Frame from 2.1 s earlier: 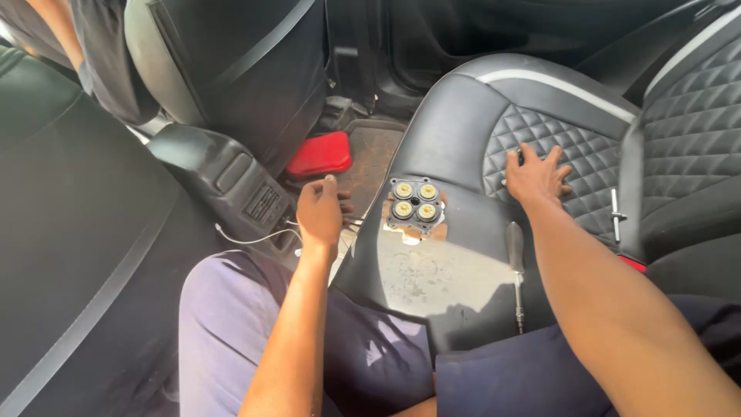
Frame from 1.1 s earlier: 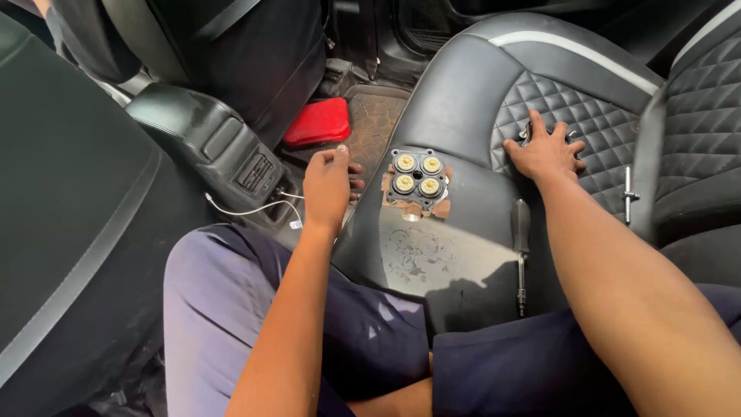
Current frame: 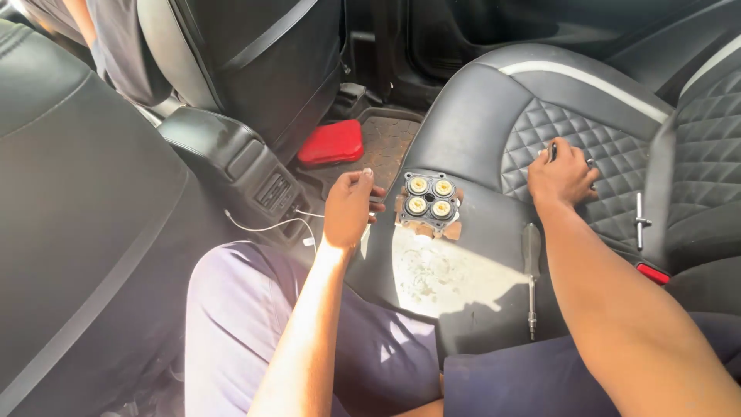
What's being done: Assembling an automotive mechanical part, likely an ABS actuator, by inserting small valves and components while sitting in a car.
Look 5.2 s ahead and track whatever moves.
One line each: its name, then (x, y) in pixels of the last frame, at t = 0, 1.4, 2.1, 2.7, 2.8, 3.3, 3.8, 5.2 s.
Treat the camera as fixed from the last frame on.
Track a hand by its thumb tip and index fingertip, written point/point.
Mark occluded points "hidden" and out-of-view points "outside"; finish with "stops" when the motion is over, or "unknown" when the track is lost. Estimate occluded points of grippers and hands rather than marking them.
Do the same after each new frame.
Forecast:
rusty metal cover with four domes: (564, 160) (537, 139) (467, 147) (469, 131) (456, 149) (457, 164) (432, 166) (513, 153)
left hand: (367, 172)/(373, 178) (399, 158)/(408, 165) (424, 127)/(435, 148) (461, 141)/(460, 167) (447, 148)/(446, 161) (461, 176)/(458, 176) (469, 189)/(438, 189) (456, 239)/(370, 221)
right hand: (542, 157)/(549, 147) (612, 131)/(536, 115) (551, 115)/(468, 101) (545, 100)/(469, 100) (535, 110)/(462, 116) (531, 105)/(482, 128) (427, 199)/(463, 108) (492, 180)/(536, 94)

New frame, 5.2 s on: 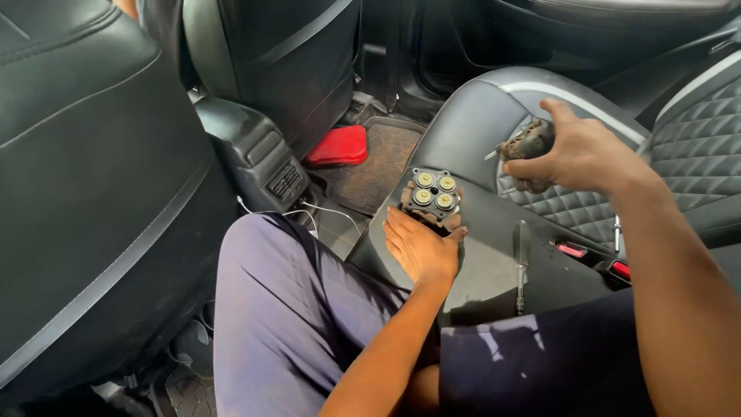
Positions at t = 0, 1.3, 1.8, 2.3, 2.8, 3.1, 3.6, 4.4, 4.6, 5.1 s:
rusty metal cover with four domes: (528, 149) (513, 166) (516, 168) (506, 169) (504, 165) (494, 167) (502, 162) (510, 155) (508, 159) (479, 165)
valve body with four cream pistons: (433, 195) (439, 205) (440, 210) (438, 204) (443, 204) (442, 198) (441, 201) (447, 196) (446, 202) (446, 208)
left hand: (466, 230)/(388, 209) (446, 240)/(408, 195) (437, 255)/(399, 184) (448, 235)/(401, 162) (444, 229)/(405, 163) (446, 225)/(412, 162) (439, 230)/(412, 168) (424, 221)/(400, 199) (415, 222)/(404, 209) (407, 220)/(408, 203)
right hand: (507, 173)/(547, 101) (499, 194)/(528, 115) (499, 197)/(533, 119) (490, 196)/(521, 117) (489, 191)/(524, 112) (476, 194)/(506, 121) (482, 181)/(516, 104) (494, 180)/(531, 102) (492, 183)/(529, 105) (459, 177)/(498, 124)

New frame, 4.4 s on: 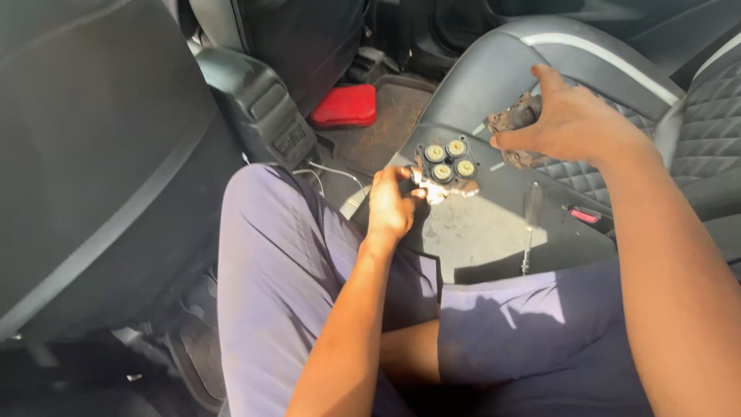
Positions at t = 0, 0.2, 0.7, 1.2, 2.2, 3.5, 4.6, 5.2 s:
rusty metal cover with four domes: (518, 125) (515, 130) (485, 136) (465, 142) (469, 138) (465, 147) stops
left hand: (427, 195)/(404, 173) (418, 196)/(407, 182) (410, 194)/(411, 176) (430, 179)/(398, 144) (432, 177)/(396, 140) (427, 171)/(409, 140) (443, 180)/(436, 171) (448, 172)/(437, 155)
right hand: (499, 151)/(543, 69) (497, 154)/(541, 72) (463, 148)/(507, 93) (446, 152)/(489, 100) (447, 148)/(496, 103) (447, 153)/(497, 118) (449, 152)/(489, 156) (445, 146)/(483, 150)

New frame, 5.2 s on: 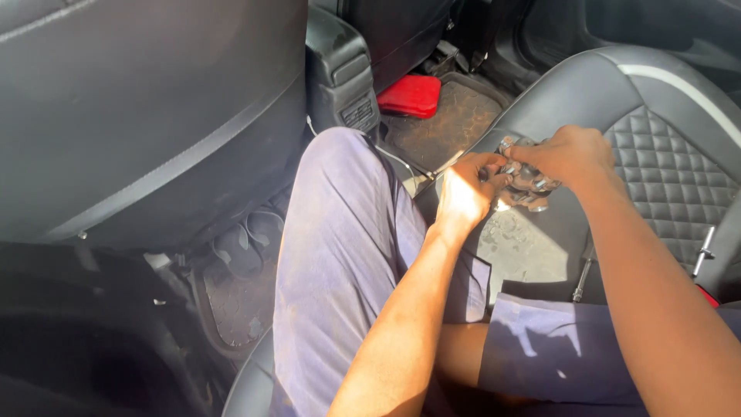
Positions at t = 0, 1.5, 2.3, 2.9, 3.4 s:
rusty metal cover with four domes: (524, 164) (544, 147) (652, 212) (648, 215) (640, 210)
left hand: (507, 179)/(499, 160) (471, 184)/(476, 169) (473, 165)/(463, 158) stops
right hand: (508, 154)/(543, 167) (530, 137)/(579, 149) (637, 190)/(686, 215) (634, 196)/(671, 219) (627, 193)/(675, 213)

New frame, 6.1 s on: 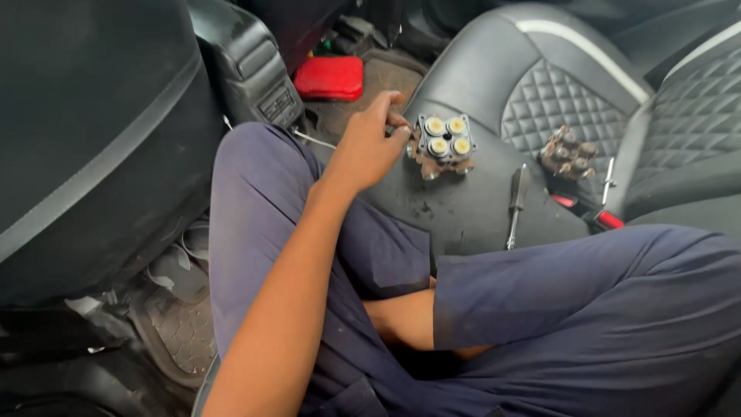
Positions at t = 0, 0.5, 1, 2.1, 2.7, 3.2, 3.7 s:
small silver metal bolt: hidden (491, 359) (523, 139) (467, 107) (466, 105) (468, 111) (463, 113)
left hand: (405, 128)/(401, 95) (419, 92)/(428, 87) (457, 133)/(485, 140) (453, 96)/(447, 92) (445, 94)/(444, 91) (432, 86)/(429, 81) (439, 89)/(438, 85)

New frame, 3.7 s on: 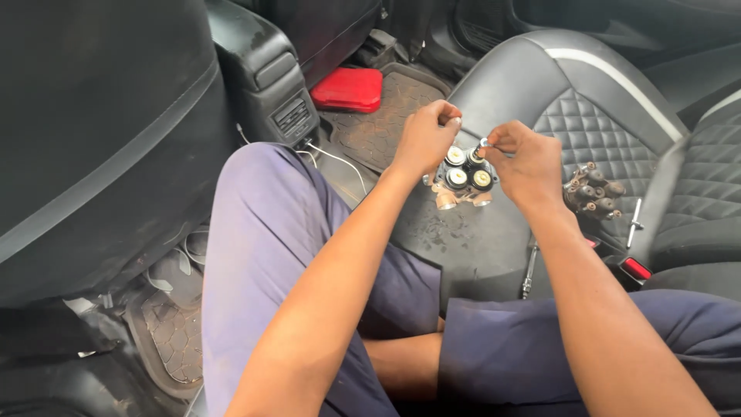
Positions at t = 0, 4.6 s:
left hand: (458, 120)/(457, 114) (491, 154)/(504, 143)
right hand: (485, 146)/(492, 137) outside

